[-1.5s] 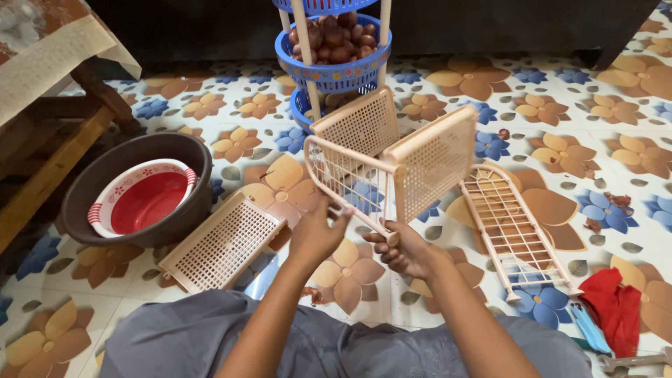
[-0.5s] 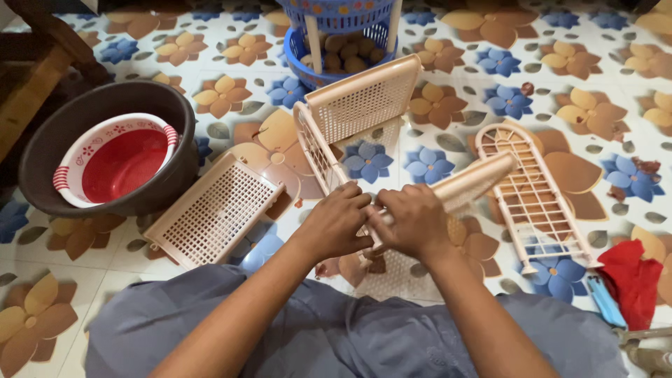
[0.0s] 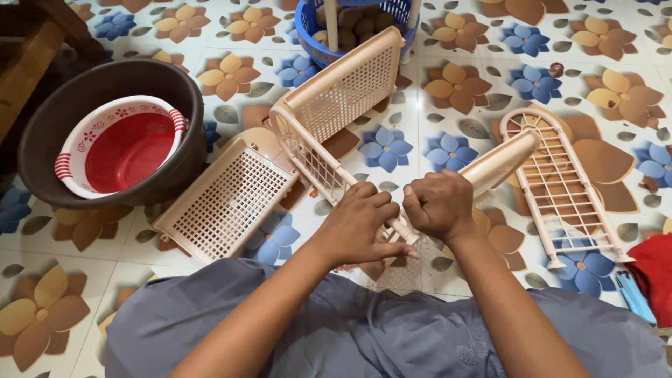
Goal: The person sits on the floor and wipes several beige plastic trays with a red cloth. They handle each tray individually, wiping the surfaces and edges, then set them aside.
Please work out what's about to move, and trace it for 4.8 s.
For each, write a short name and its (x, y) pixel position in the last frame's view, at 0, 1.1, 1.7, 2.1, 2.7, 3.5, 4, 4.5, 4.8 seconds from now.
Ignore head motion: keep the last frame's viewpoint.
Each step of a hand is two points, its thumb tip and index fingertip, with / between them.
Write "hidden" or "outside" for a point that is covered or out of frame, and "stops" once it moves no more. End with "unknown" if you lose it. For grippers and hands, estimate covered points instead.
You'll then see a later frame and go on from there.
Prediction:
beige perforated plastic tray: (485, 173) (482, 165) (473, 159) (482, 160) (428, 156) (401, 138) (396, 135) (396, 129) (394, 122)
beige perforated plastic tray: (341, 89) (322, 89) (304, 89) (303, 92) (277, 113) (251, 127) (243, 141) (245, 150) (243, 148)
beige arched rack side frame: (334, 178) (329, 188) (325, 195) (326, 198) (315, 205) (313, 213) (309, 229) stops
left hand: (409, 257)/(392, 222) (417, 251)/(392, 227) (425, 245)/(395, 229) (424, 242)/(402, 220) (412, 217)/(395, 220) (401, 187)/(396, 198) (406, 191)/(397, 204) (411, 181)/(403, 197) (411, 172)/(399, 192)
right hand: (405, 187)/(416, 201) (406, 185)/(415, 199) (406, 180)/(419, 193) (409, 178)/(421, 192) (445, 193)/(437, 206) (424, 204)/(413, 212) (426, 200)/(393, 220) (431, 190)/(395, 224) (431, 185)/(396, 216)

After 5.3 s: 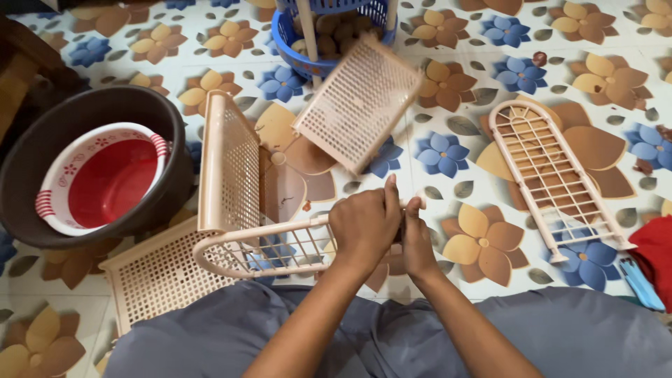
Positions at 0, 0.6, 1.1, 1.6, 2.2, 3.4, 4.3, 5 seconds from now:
beige perforated plastic tray: (359, 103) (359, 103) (359, 103) (389, 146) (391, 119) (93, 278) (146, 274) (164, 240)
beige perforated plastic tray: (229, 166) (246, 168) stops
beige arched rack side frame: (304, 249) (324, 246) (333, 247) stops
left hand: (395, 179)/(383, 209) (380, 201)/(375, 198) (366, 169)/(338, 156) (365, 171)/(344, 168) (387, 131)/(375, 147) (50, 353)/(75, 352) (82, 338)/(98, 358) (102, 299)/(93, 310)
right hand: (416, 200)/(383, 227) (427, 197)/(422, 199) (428, 184)/(422, 182) (417, 182)/(414, 183) (421, 171)/(415, 157) (162, 310)/(138, 304) (188, 296)/(171, 288) (206, 262)/(178, 260)

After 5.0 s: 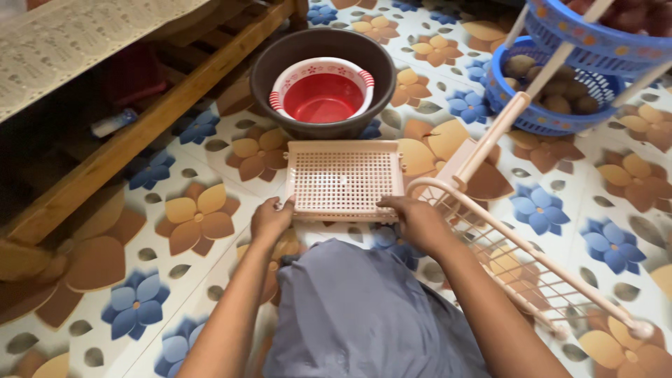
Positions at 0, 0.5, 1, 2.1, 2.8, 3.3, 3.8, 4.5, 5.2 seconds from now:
beige perforated plastic tray: (483, 147) (489, 158) (515, 177) (519, 198) (536, 202) (536, 202) (536, 202) (519, 193) (540, 227)
beige arched rack side frame: (509, 257) (525, 266) (566, 305) (551, 323) (617, 322) outside outside outside outside
left hand: (296, 196)/(278, 199) (454, 182)/(433, 173) (517, 227)/(494, 236) (498, 232)/(471, 233) (558, 237)/(547, 239) outside/(658, 323) (649, 313)/(633, 311) (485, 224)/(471, 202) (504, 231)/(488, 227)
right hand: (401, 216)/(380, 202) (494, 229)/(495, 210) (520, 242)/(516, 241) (522, 246)/(518, 264) outside outside outside (582, 279)/(593, 261) (587, 277)/(577, 280)

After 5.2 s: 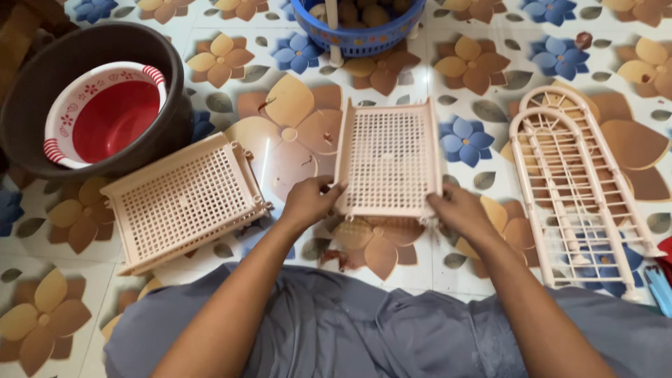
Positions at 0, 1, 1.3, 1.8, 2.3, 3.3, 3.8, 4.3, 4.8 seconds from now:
beige perforated plastic tray: (388, 161) (411, 187) (402, 188) (396, 185) (402, 192) (407, 187) stops
red cloth: (666, 257) (666, 257) (666, 257) (666, 257) (666, 257) (666, 260) (654, 249) (646, 249) (619, 196)
left hand: (344, 188)/(337, 188) (344, 220)/(332, 218) (360, 238)/(342, 214) (360, 259)/(363, 235) (350, 241)/(357, 233) (592, 239)/(582, 227) outside outside (660, 220)/(648, 209)
right hand: (430, 195)/(430, 198) (410, 239)/(403, 240) (403, 247)/(393, 245) (429, 235)/(427, 209) (440, 240)/(424, 232) outside outside outside outside

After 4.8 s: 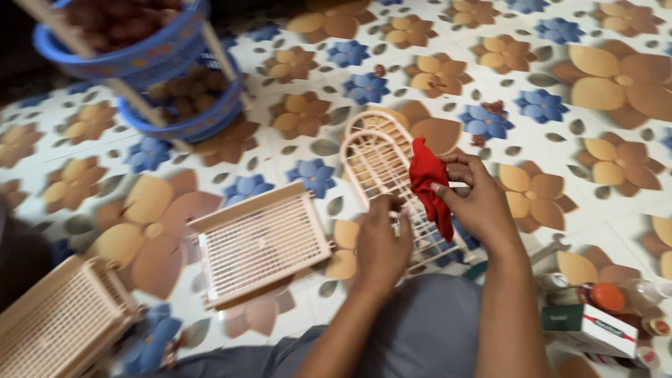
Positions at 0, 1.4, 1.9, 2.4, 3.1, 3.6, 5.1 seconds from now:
beige perforated plastic tray: (260, 244) (260, 244) (260, 244) (260, 244) (260, 244) (261, 252) (282, 290)
red cloth: (429, 185) (217, 293) (190, 277) (153, 306) (193, 297) (220, 279) (244, 333)
left hand: (405, 212)/(399, 205) (217, 296)/(216, 289) (159, 276)/(179, 265) (149, 279)/(166, 270) (193, 281)/(205, 271) (213, 313)/(215, 297) (234, 374)/(214, 316)
right hand: (437, 189)/(448, 162) (229, 269)/(236, 255) (250, 254)/(253, 251) (234, 269)/(245, 245) (219, 276)/(211, 271) (259, 293)/(239, 273) (243, 347)/(253, 324)

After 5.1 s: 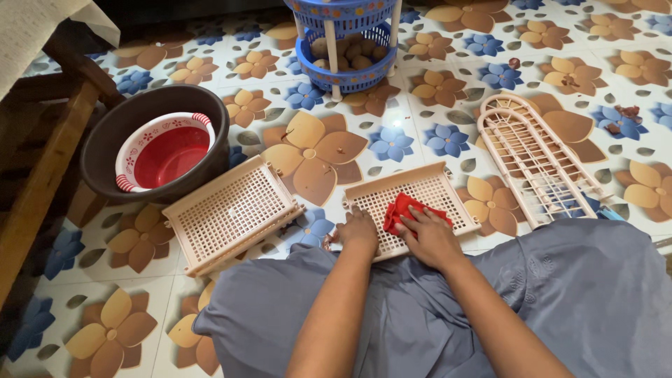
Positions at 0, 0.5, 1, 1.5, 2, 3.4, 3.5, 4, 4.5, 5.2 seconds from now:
beige perforated plastic tray: (407, 212) (413, 216) (407, 210) (416, 197) (420, 200) (426, 207) (426, 206) (430, 206) (418, 208) (424, 203)
red cloth: (412, 214) (421, 199) (402, 189) (392, 178) (372, 189) (394, 167) (387, 170) (374, 179) (419, 161) (382, 165)
left hand: (375, 256)/(362, 211) (379, 256)/(361, 204) (373, 239)/(355, 200) (352, 192)/(353, 184) (347, 190)/(349, 187) (353, 194)/(357, 192) (354, 193)/(357, 193) (358, 193)/(359, 193) (352, 189)/(355, 186) (353, 190)/(355, 189)
right hand: (400, 230)/(403, 219) (419, 213)/(424, 199) (412, 202)/(404, 186) (399, 188)/(394, 171) (384, 197)/(377, 186) (402, 173)/(396, 160) (394, 176)/(388, 161) (387, 184)/(378, 174) (430, 162)/(420, 155) (389, 179)/(381, 165)

